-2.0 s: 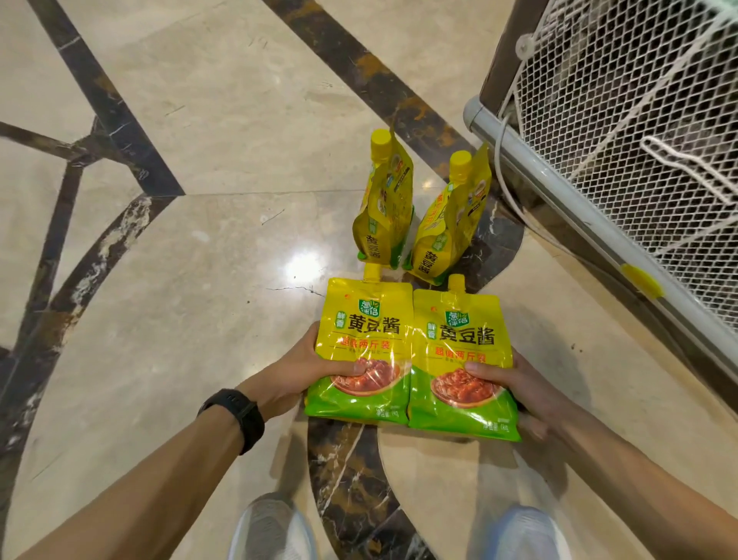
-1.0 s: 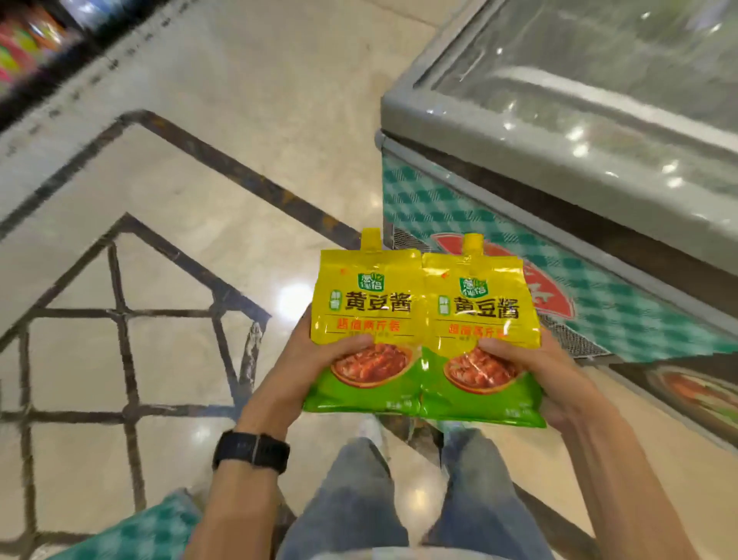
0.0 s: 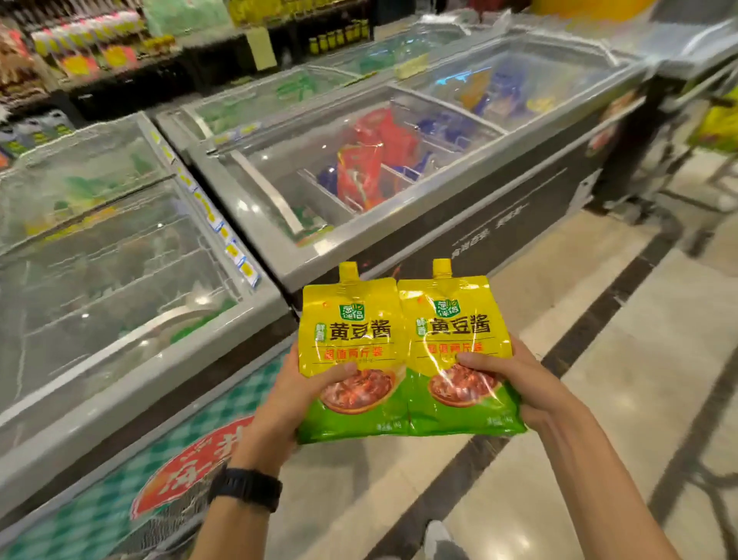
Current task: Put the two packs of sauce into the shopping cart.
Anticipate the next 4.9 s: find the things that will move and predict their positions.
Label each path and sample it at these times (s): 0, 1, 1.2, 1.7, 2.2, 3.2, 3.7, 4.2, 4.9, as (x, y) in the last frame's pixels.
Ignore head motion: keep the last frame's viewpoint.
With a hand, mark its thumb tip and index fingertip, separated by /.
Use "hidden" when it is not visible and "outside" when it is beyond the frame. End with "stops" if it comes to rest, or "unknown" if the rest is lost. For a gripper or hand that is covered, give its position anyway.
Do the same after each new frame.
yellow and green sauce pouch: (353, 358) (576, 197) (604, 188) (668, 120) (722, 87) outside outside outside (736, 116)
yellow and green sauce pouch: (459, 354) (654, 251) (678, 235) (729, 164) outside outside outside outside outside
left hand: (362, 375)/(344, 338) (576, 191)/(575, 190) (605, 185)/(600, 180) (673, 113)/(665, 121) (729, 74)/(718, 90) outside outside outside (725, 110)/(730, 118)
right hand: (458, 368)/(453, 335) (646, 213)/(663, 231) (677, 195)/(687, 216) (731, 130)/outside outside outside outside outside outside

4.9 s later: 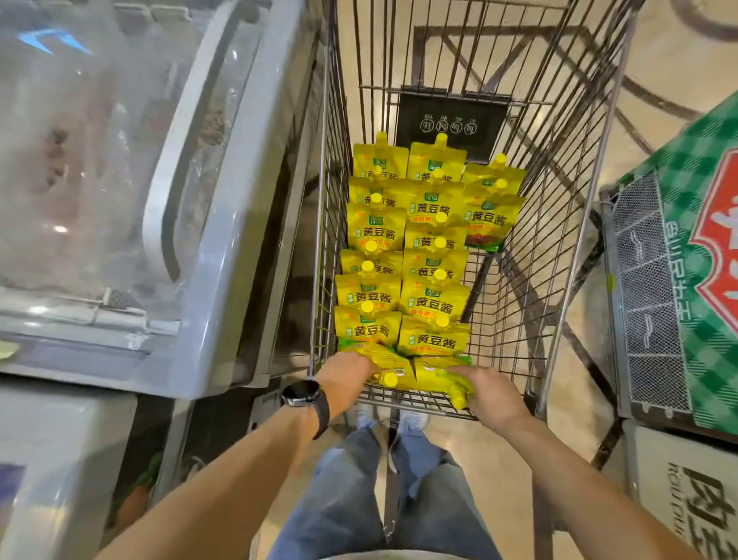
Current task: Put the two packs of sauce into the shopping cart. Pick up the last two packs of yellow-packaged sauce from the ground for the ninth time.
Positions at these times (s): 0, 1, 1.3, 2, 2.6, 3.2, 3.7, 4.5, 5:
yellow and green sauce pouch: (443, 376) (417, 370) (410, 367) (431, 367) (431, 367) (431, 367) (431, 367) (431, 367) hidden
left hand: (354, 372)/(373, 368) (356, 368)/(372, 361) (355, 364)/(364, 353) (353, 352)/(368, 341) (373, 355)/(379, 343) (356, 313)/(375, 295) (396, 320)/(392, 273) (511, 441)/(553, 376) outside
right hand: (475, 396)/(443, 367) (438, 384)/(418, 366) (436, 374)/(416, 363) (433, 338)/(431, 323) (437, 326)/(431, 323) (436, 322)/(432, 313) (446, 344)/(457, 291) (620, 553)/(722, 527) outside

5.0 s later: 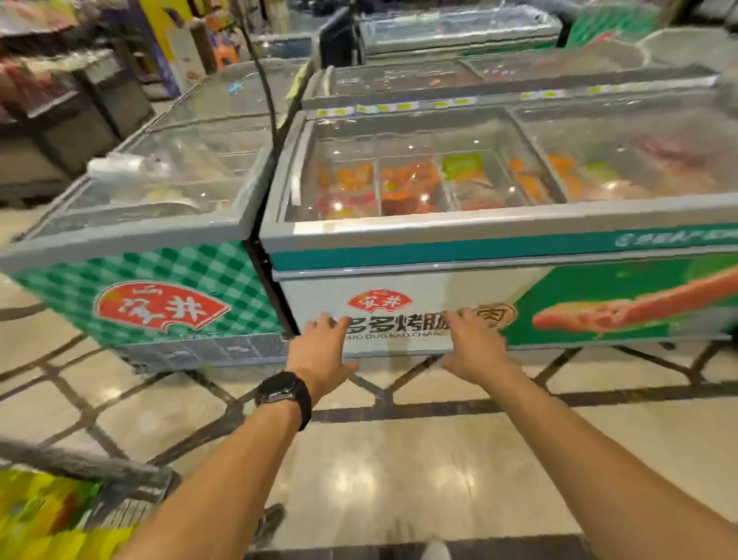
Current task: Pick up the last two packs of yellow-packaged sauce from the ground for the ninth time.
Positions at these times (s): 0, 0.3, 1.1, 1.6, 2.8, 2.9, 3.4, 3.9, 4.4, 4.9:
left hand: (359, 360)/(349, 320) (563, 338)/(553, 299) outside outside outside outside outside outside outside outside
right hand: (435, 358)/(444, 314) (660, 394)/(685, 357) outside outside outside outside outside outside outside outside

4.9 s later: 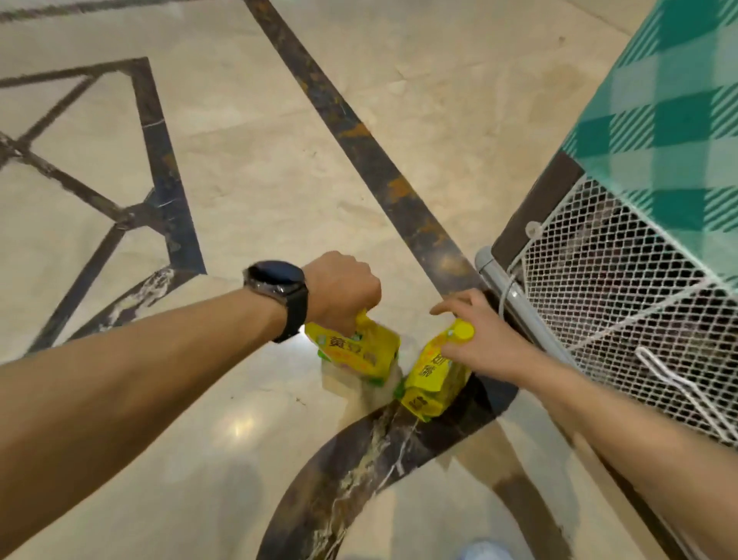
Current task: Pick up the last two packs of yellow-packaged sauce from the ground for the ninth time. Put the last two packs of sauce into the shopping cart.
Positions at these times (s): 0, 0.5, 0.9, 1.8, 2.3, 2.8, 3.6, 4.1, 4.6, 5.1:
yellow and green sauce pouch: (355, 344) (354, 342) (356, 346) (335, 352) (333, 353) (334, 368) (159, 327) hidden hidden hidden
yellow and green sauce pouch: (436, 374) (447, 367) (444, 371) (431, 336) (413, 336) (415, 356) outside hidden hidden hidden
left hand: (352, 316)/(352, 306) (346, 337)/(333, 329) (333, 379)/(330, 314) (330, 356)/(309, 335) (339, 347)/(317, 334) (340, 364)/(320, 344) unknown
right hand: (441, 349)/(429, 315) (459, 346)/(441, 304) (460, 373)/(453, 347) (431, 303)/(425, 304) (409, 341)/(405, 327) (408, 360)/(402, 350) unknown

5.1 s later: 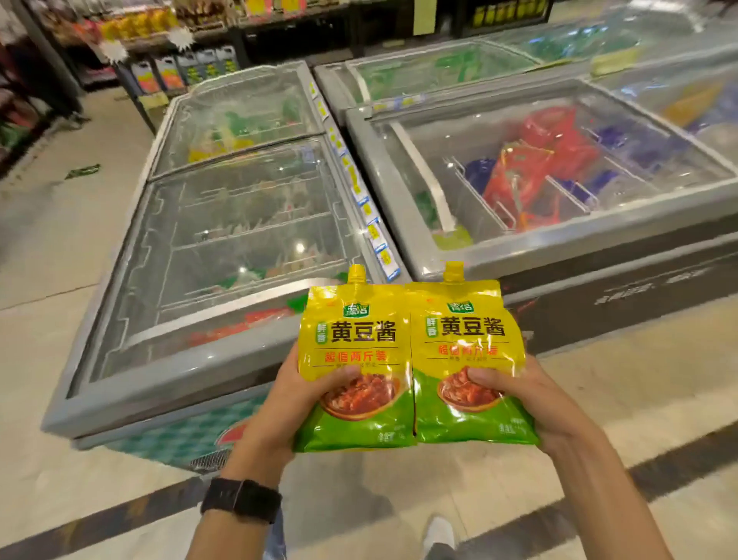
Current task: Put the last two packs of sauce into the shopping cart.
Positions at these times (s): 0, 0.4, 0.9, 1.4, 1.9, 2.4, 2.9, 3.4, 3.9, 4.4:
yellow and green sauce pouch: (356, 366) (545, 302) outside outside outside outside outside outside outside outside
yellow and green sauce pouch: (469, 361) (677, 341) outside outside outside outside outside outside outside outside
left hand: (360, 378)/(346, 340) (557, 311)/(536, 291) outside/(737, 257) outside outside outside outside outside outside outside
right hand: (473, 392)/(458, 351) (685, 356)/(657, 338) outside outside outside outside outside outside outside outside

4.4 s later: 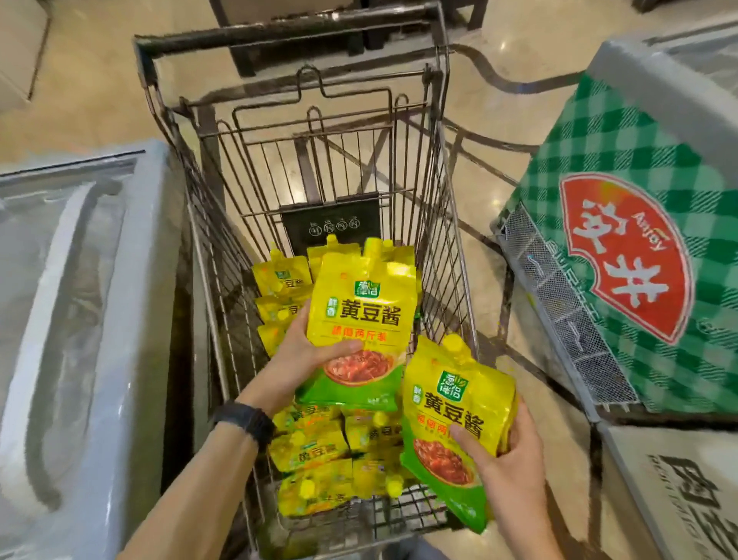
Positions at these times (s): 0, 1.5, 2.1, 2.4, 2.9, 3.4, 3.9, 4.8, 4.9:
yellow and green sauce pouch: (360, 329) (412, 303) (408, 338) (412, 324) (405, 330) (405, 336) (408, 333) (411, 328) (411, 328)
yellow and green sauce pouch: (454, 425) (438, 426) (438, 422) (441, 417) (440, 386) (422, 395) (419, 382) (424, 393) (424, 393)
left hand: (361, 348)/(339, 305) (406, 297)/(404, 285) (401, 313)/(413, 325) (409, 276)/(415, 286) (395, 295)/(422, 308) (398, 322)/(408, 316) (408, 323)/(416, 312) (404, 387)/(369, 356) (416, 396)/(372, 370)
right hand: (449, 433)/(479, 392) (450, 418)/(448, 417) (451, 418)/(446, 409) (459, 406)/(455, 402) (449, 410)/(445, 395) (419, 402)/(428, 375) (416, 379)/(425, 362) (441, 357)/(439, 299) (462, 342)/(455, 284)

